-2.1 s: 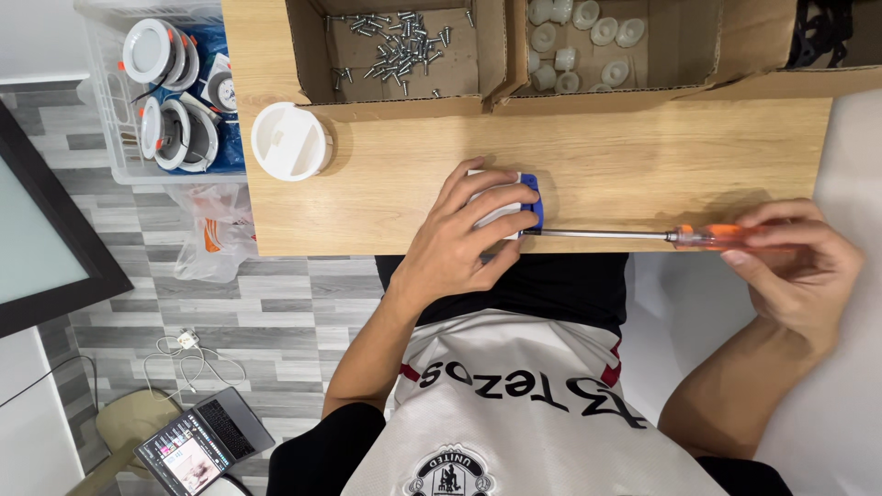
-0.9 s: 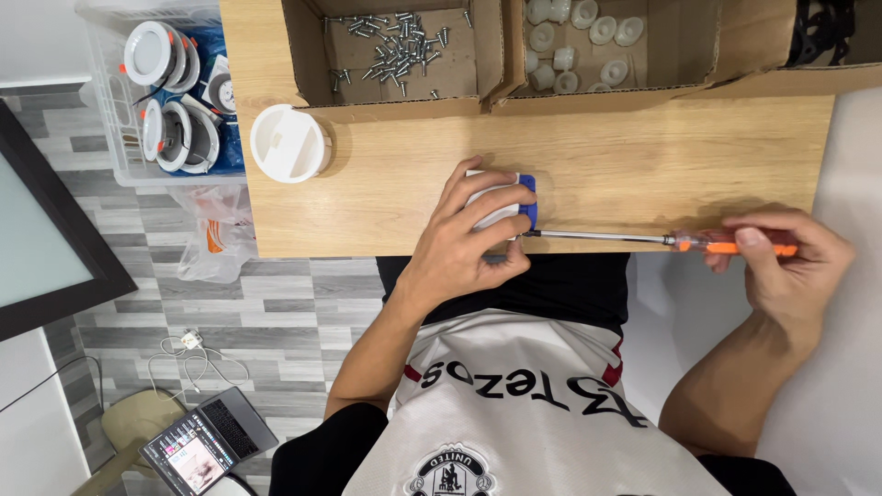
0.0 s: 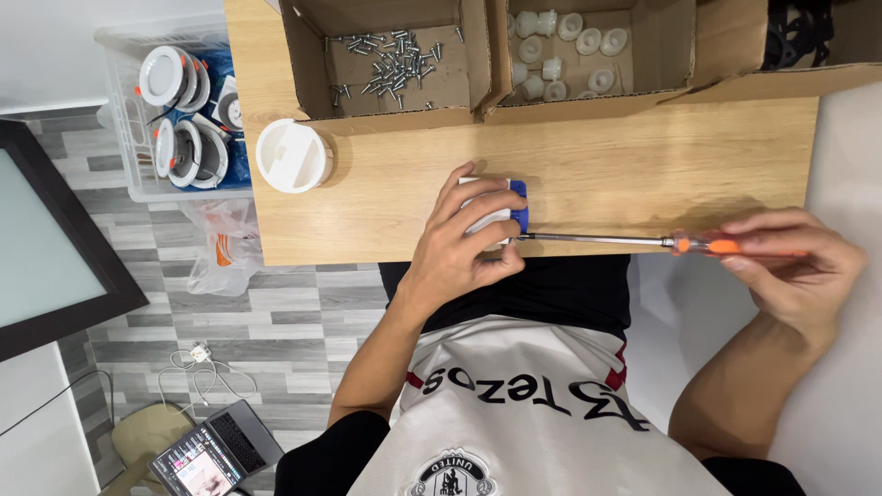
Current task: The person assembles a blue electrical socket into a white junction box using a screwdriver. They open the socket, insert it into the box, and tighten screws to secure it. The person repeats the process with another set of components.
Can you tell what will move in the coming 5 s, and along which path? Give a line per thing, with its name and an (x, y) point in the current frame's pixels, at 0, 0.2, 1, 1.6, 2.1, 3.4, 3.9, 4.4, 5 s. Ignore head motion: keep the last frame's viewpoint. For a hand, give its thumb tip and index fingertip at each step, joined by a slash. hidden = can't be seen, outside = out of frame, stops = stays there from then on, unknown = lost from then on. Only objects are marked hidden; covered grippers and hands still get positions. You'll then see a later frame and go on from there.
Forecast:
orange-handled screwdriver: (673, 242) (672, 232) (695, 238) (658, 183) stops
blue electrical socket with flip lid: (518, 207) (520, 208) (522, 215) (530, 221) (530, 221) (574, 229) (607, 247) (651, 267) (664, 237)
white junction box: (485, 209) (486, 210) (485, 214) (431, 183) stops
black rubber gasket: hidden hidden hidden hidden hidden (558, 236) (614, 277) hidden hidden
left hand: (510, 231)/(512, 235) (512, 232)/(514, 235) (522, 232)/(516, 234) (510, 207)/(502, 200) (421, 84)/(428, 66) (554, 209)/(569, 196) (608, 249)/(615, 241) (866, 56)/(833, 63) (677, 292)/(666, 180)
right hand: (723, 256)/(745, 244) (739, 248)/(742, 211) (742, 258)/(781, 265) (691, 208)/(714, 199) (655, 201)/(681, 181) (547, 258)/(581, 180) (576, 282)/(632, 203) (623, 294)/(681, 235) (614, 262)/(716, 224)

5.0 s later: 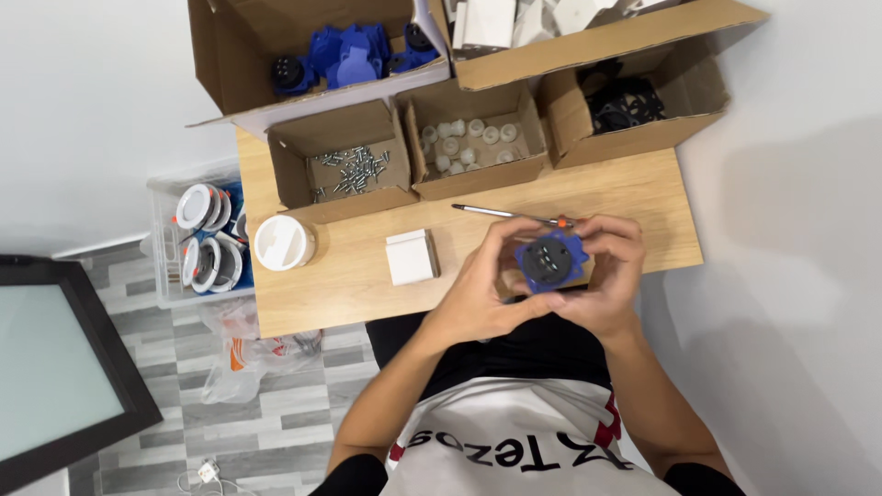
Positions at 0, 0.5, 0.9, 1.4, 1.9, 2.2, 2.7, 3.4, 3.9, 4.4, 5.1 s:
orange-handled screwdriver: (554, 222) (555, 225) (562, 245) (567, 320) (560, 319) (561, 315) (559, 329) (545, 315) (548, 322) (536, 320) (538, 324)
blue electrical socket with flip lid: (550, 260) (467, 239) (441, 246) stops
left hand: (564, 299)/(538, 219) (477, 262)/(455, 212) (440, 272)/(445, 211) (461, 264)/(450, 216) (470, 264)/(453, 220) stops
right hand: (527, 288)/(594, 248) (560, 244)/(579, 213) (568, 258)/(570, 239) (575, 342)/(571, 309) (566, 335)/(559, 309) (571, 334)/(563, 313) (568, 351)/(557, 316) (554, 337)/(547, 311) (555, 343)/(547, 315) (550, 344)/(539, 313) (547, 344)/(539, 318)

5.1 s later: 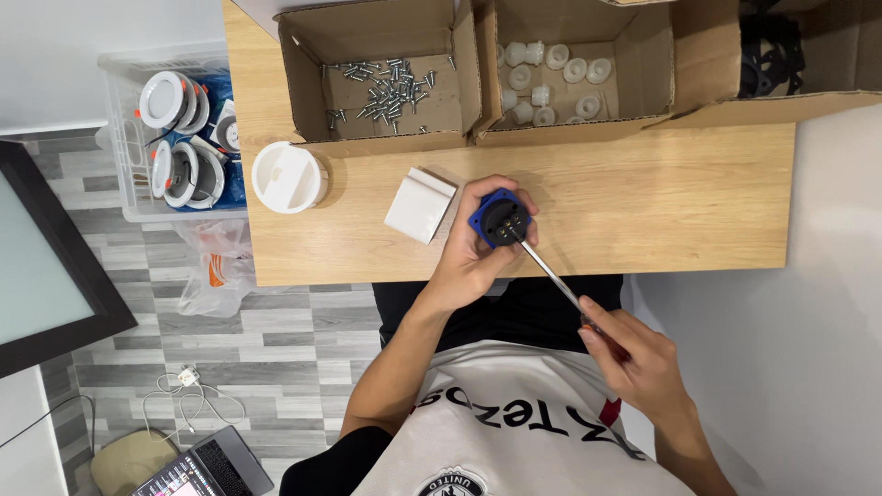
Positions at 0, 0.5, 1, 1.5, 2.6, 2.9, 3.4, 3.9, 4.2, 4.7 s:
orange-handled screwdriver: (583, 311) (586, 307) (586, 306) (582, 321) (610, 308) (643, 268) (599, 213) (588, 203) stops
blue electrical socket with flip lid: (500, 219) (499, 218) (499, 219) (499, 219) (489, 217) (494, 219) (507, 234) (518, 229) stops
left hand: (523, 242)/(513, 190) (512, 243)/(512, 190) (512, 243)/(513, 191) (510, 246)/(513, 191) (515, 240)/(501, 187) (477, 244)/(502, 173) (484, 238)/(514, 198) (538, 268)/(503, 186) (542, 266)/(498, 189) (515, 245)/(522, 176)
right hand: (585, 331)/(584, 303) (589, 322)/(590, 305) (588, 323)/(591, 305) (585, 342)/(583, 307) (609, 318)/(617, 299) (649, 276)/(652, 263) (605, 226)/(612, 211) (535, 247)/(539, 212) (541, 246)/(557, 214) (518, 248)/(543, 246)

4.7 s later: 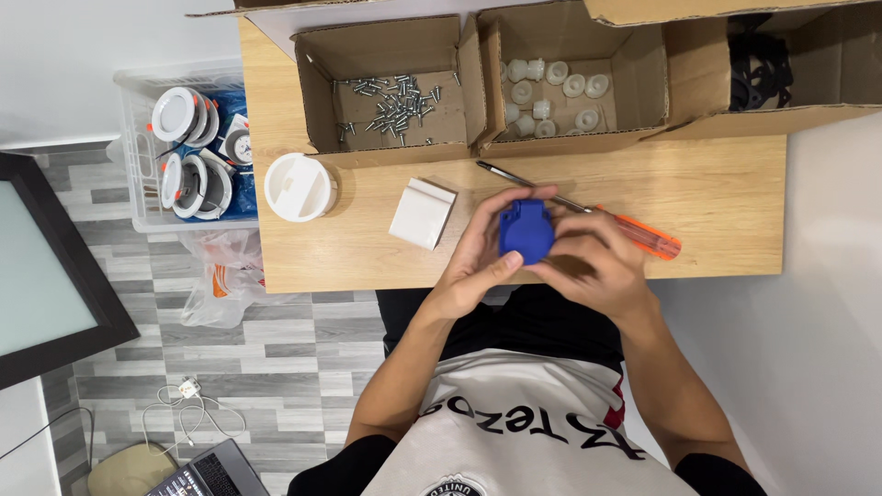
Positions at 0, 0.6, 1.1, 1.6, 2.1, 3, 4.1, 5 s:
blue electrical socket with flip lid: (525, 231) (509, 253) (516, 257) (505, 261) (510, 282) (525, 301) (535, 288) (527, 264)
left hand: (519, 251)/(525, 185) (466, 229)/(537, 216) (476, 238)/(536, 224) (469, 235)/(521, 187) (556, 290)/(540, 204) (537, 281)/(549, 228) (541, 275)/(547, 217) (543, 272)/(507, 246)
right hand: (522, 254)/(546, 252) (503, 268)/(540, 266) (557, 212)/(579, 217) (569, 179)/(579, 187) (562, 182)/(570, 188) (589, 239)/(551, 239) (571, 237)/(553, 258) (562, 245)/(546, 252)

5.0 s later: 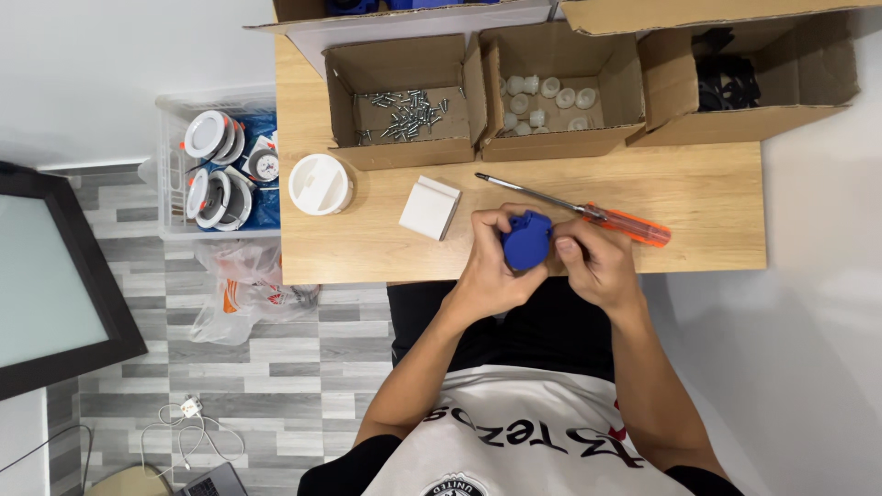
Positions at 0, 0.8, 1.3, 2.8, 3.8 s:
blue electrical socket with flip lid: (526, 240) (538, 238) (540, 239) (534, 239) outside
left hand: (543, 261)/(509, 234) (550, 255)/(539, 210) (545, 277)/(536, 203) (549, 275)/(533, 206) (418, 43)/(401, 3)
right hand: (560, 235)/(546, 244) (537, 249)/(547, 212) (532, 252)/(545, 218) (527, 268)/(555, 207) (529, 257)/(536, 229)

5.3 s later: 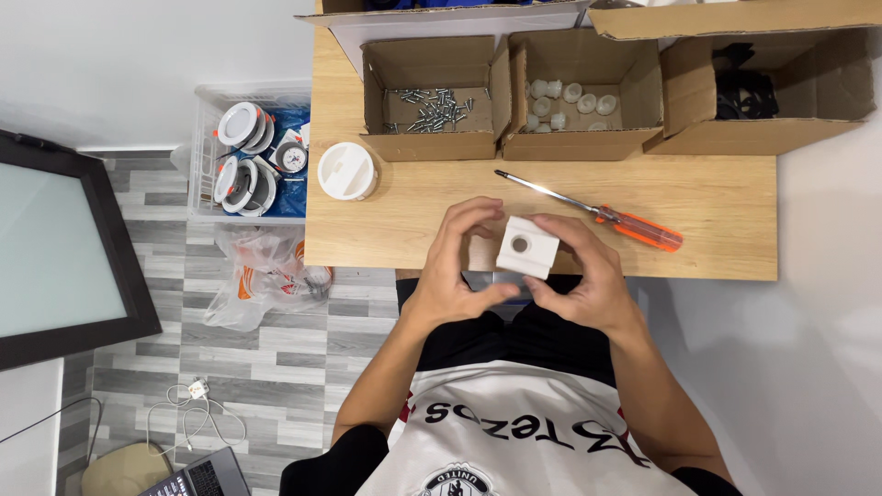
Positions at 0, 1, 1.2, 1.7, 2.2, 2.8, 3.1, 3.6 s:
left hand: (523, 293)/(495, 208) (508, 266)/(504, 201) (514, 273)/(516, 214) (527, 285)/(505, 250) (530, 285)/(511, 211) (527, 285)/(519, 222) (531, 290)/(522, 218) (533, 292)/(525, 243)
right hand: (524, 278)/(541, 218) (536, 281)/(558, 213) (537, 287)/(561, 212) (531, 283)/(544, 209) (527, 276)/(546, 220) (564, 260)/(551, 217) (550, 282)/(565, 221) (538, 290)/(549, 273)

